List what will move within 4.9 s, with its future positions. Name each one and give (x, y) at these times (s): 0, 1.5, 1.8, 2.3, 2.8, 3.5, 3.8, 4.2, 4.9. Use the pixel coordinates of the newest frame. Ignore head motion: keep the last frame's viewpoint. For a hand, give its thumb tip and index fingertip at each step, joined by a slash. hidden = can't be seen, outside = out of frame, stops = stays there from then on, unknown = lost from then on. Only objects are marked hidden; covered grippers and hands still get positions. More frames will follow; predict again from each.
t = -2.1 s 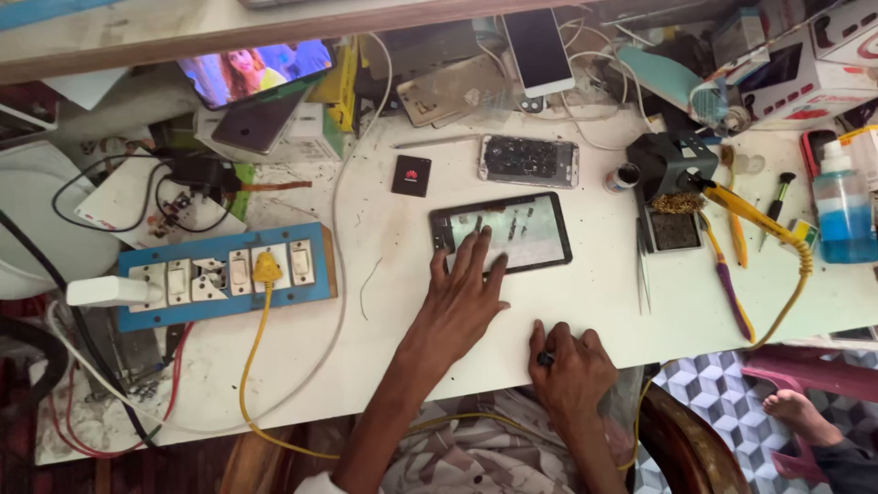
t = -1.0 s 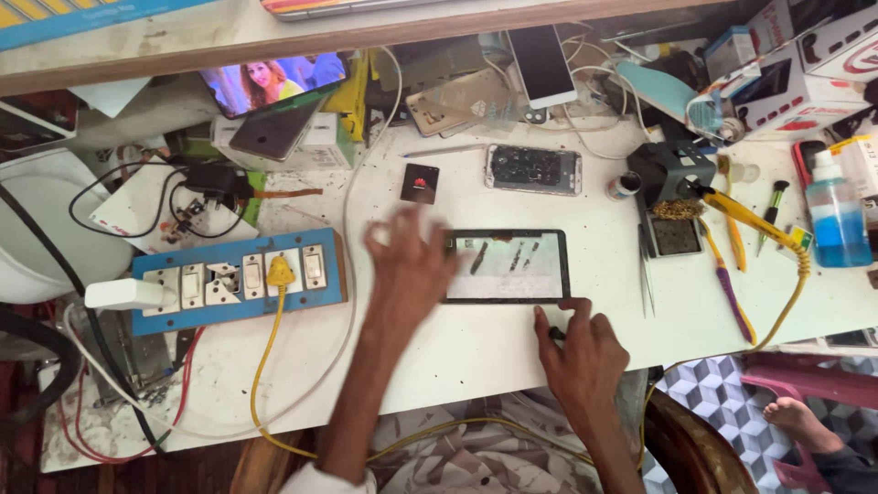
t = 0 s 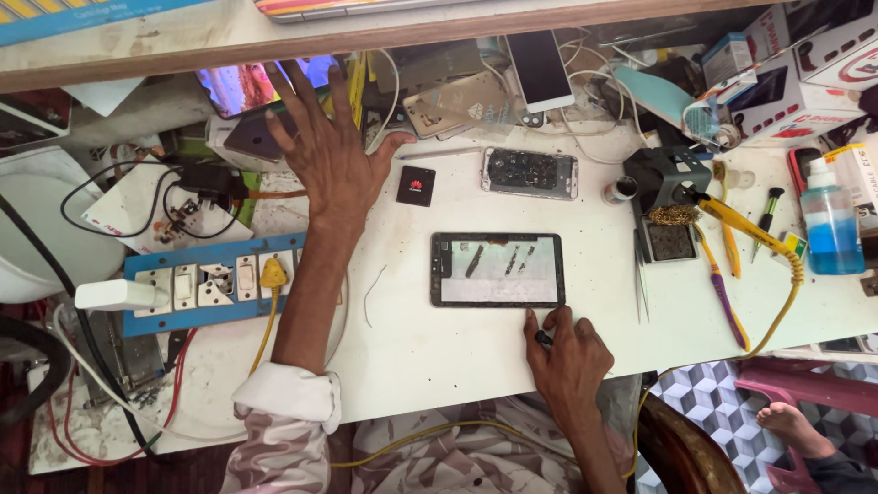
black tablet: (498, 270) (498, 270) (498, 270) (498, 270) (498, 270) (498, 270) (500, 284) (501, 287) (502, 297)
green and black screwdriver: (546, 339) (556, 352) (558, 347) (541, 347) (536, 360) (537, 411) (543, 396) (563, 376) (572, 389)
left hand: (413, 133)/(331, 71) (426, 143)/(351, 117) (428, 134)/(351, 101) (409, 129)/(325, 103) (425, 153)/(344, 137) (460, 410)/(453, 313) (456, 367)/(457, 309) (446, 376)/(443, 288) (237, 203)/(251, 207)
right hand: (530, 315)/(550, 330) (541, 327)/(561, 341) (542, 320)/(560, 336) (528, 322)/(546, 337) (523, 334)/(541, 349) (521, 385)/(543, 399) (526, 369)/(546, 383) (545, 356)/(563, 356) (551, 358)/(543, 367)

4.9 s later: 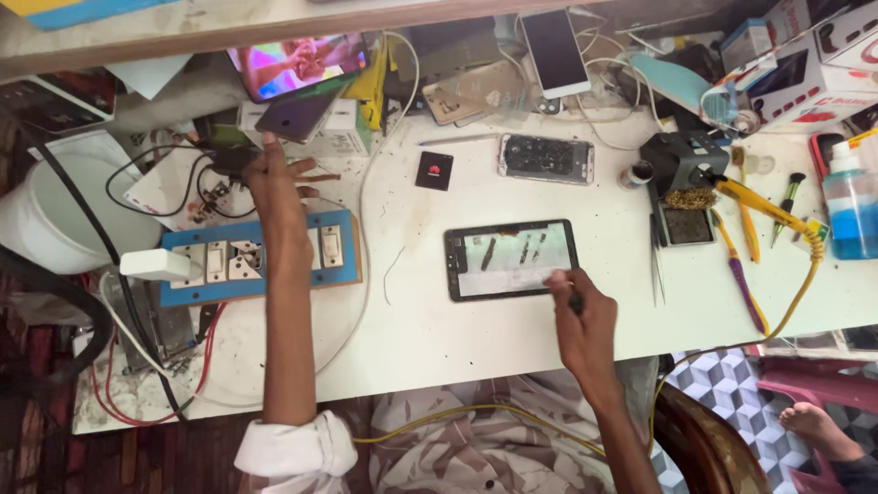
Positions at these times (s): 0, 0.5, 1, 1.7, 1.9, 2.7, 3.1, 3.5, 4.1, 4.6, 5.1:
black tablet: (512, 259) (512, 257) (524, 251) (509, 259) (493, 199) (593, 124) (571, 143) (561, 144) stops
opened silver phone: (546, 159) (546, 159) (546, 159) (557, 150) (563, 183) (549, 229) (546, 245) (524, 274) stops
green and black screwdriver: (576, 302) (532, 306) (625, 254) (591, 145) (591, 176) hidden hidden (549, 284) (609, 270) (625, 248) (621, 228)
left hand: (270, 130)/(280, 143) (264, 106)/(292, 119) (524, 272)/(504, 193) (512, 290)/(516, 191) (497, 243)/(485, 140) (611, 129)/(611, 43) (591, 156)/(591, 76) (576, 164)/(591, 95) (526, 298)/(515, 253) (515, 295)/(502, 248) (519, 299)/(505, 248)
right hand: (556, 272)/(549, 286) (495, 286)/(517, 285) (617, 251)/(607, 236) (573, 151)/(590, 114) (580, 179)/(587, 146) (598, 191)/(611, 164) (595, 218)/(604, 191) (566, 269)/(571, 238) (606, 256)/(612, 253) (621, 246)/(627, 228) (644, 193)/(659, 203)

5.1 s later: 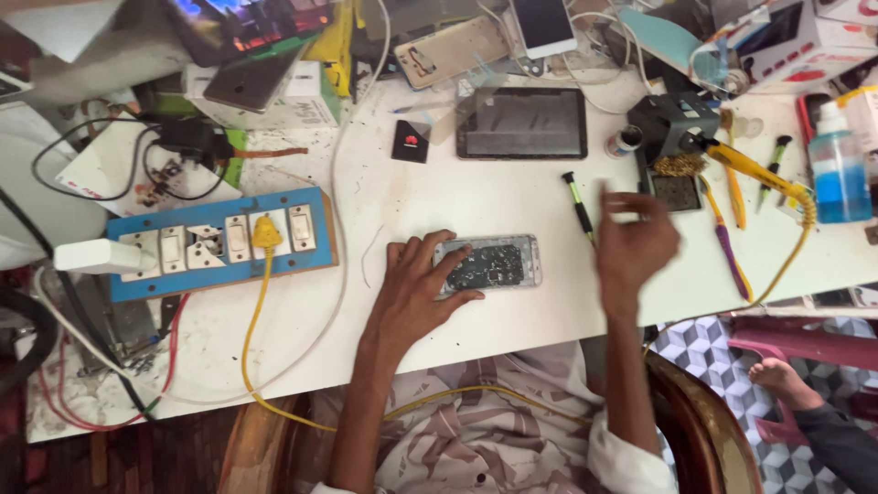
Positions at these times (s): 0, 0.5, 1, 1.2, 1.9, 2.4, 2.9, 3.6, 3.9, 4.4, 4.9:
yellow soldering iron: (738, 162) (746, 161) (746, 180) (749, 183) (850, 236) (650, 270) (635, 280) (626, 281) (630, 282) (626, 282) (623, 275)
left hand: (480, 302)/(464, 249) (482, 308)/(465, 256) (485, 315)/(469, 261) (482, 311)/(466, 258) (478, 308)/(461, 254) (439, 279)/(429, 257) (382, 269)/(374, 237) (396, 258)/(394, 244) (425, 252)/(412, 245) (475, 275)/(474, 259) (473, 278)/(470, 269)
right hand: (606, 186)/(621, 197) (739, 161)/(746, 161) (729, 184)/(737, 183) (726, 180)/(737, 181) (851, 268)/(815, 257) (660, 266)/(634, 277) (645, 263)/(628, 276) (637, 259)/(626, 268) (642, 263)/(629, 275) (639, 266)/(625, 277) (629, 264)/(617, 277)

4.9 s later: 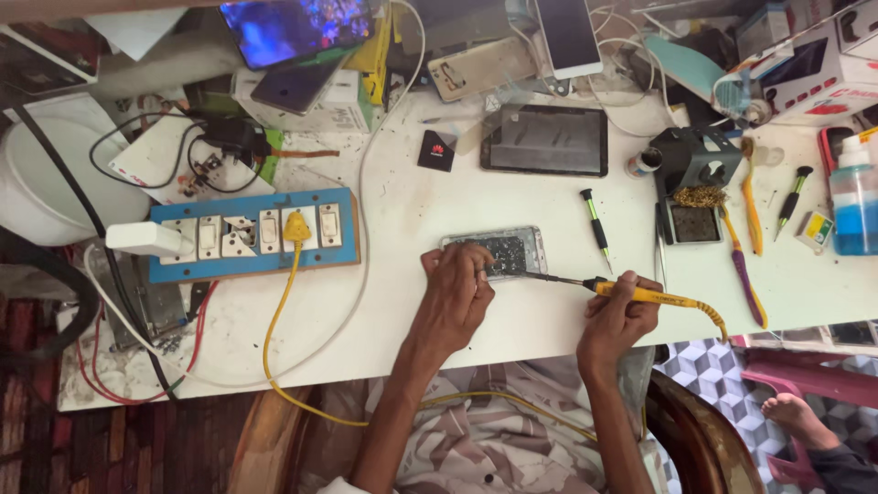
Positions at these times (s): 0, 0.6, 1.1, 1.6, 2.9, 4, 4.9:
left hand: (484, 277)/(482, 268) (477, 245)/(470, 243) (460, 243)/(463, 222) (459, 227)/(438, 195) (466, 222)/(467, 200) (483, 243)/(486, 219) (486, 268)/(500, 257)

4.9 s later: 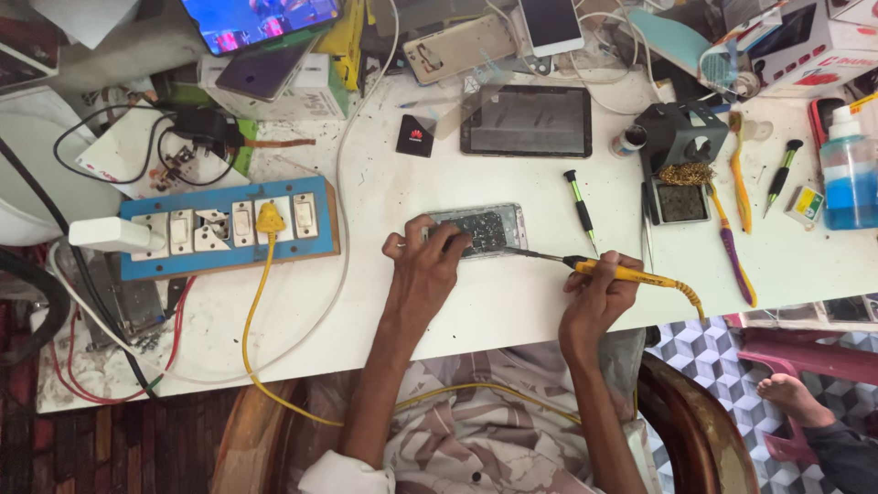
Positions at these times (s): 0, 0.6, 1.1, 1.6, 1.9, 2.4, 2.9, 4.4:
opened silver phone: (473, 232) (463, 222) (460, 214) (457, 215) (458, 221) (463, 226) (469, 217) (466, 209)
yellow soldering iron: (609, 270) (595, 261) (591, 242) (591, 233) (588, 242) (599, 256) (595, 248) (599, 240)
left hand: (452, 252)/(467, 241) (441, 239)/(452, 227) (433, 224)/(445, 217) (431, 224)/(442, 218) (431, 229)/(440, 223) (434, 232)/(444, 225) (436, 216)/(445, 209) (434, 215)/(445, 207)
right hand: (614, 256)/(604, 264) (599, 242)/(591, 254) (591, 225)/(585, 237) (581, 213)/(579, 226) (582, 220)/(576, 236) (597, 234)/(585, 252) (599, 230)/(586, 241) (604, 220)/(591, 238)

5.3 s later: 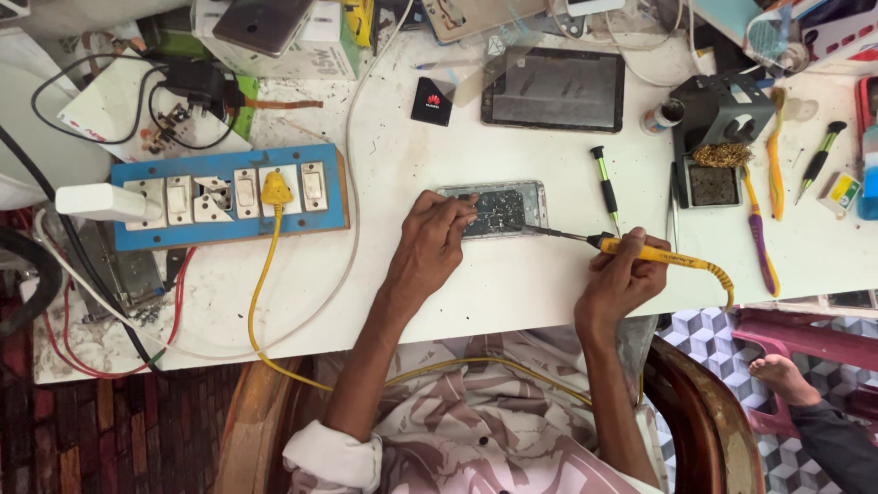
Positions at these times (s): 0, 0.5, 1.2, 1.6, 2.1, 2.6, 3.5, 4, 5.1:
opened silver phone: (492, 210) (495, 207) (500, 198) (506, 197) (506, 201) (503, 198) (496, 188) (493, 192) (493, 199)
yellow soldering iron: (635, 251) (635, 246) (639, 233) (642, 230) (645, 236) (641, 231) (633, 224) (630, 223) (623, 233)
left hand: (462, 219)/(472, 209) (465, 218)/(474, 212) (470, 204)/(479, 197) (470, 200)/(477, 196) (474, 202)/(481, 200) (470, 197)/(475, 196) (464, 190)/(471, 187) (460, 194)/(468, 189) (460, 201)/(468, 195)
right hand: (641, 230)/(623, 242) (637, 223)/(621, 237) (641, 208)/(626, 225) (639, 208)/(629, 221) (644, 215)/(634, 223) (641, 210)/(631, 225) (632, 204)/(626, 217) (632, 203)/(621, 218) (625, 211)/(617, 223)

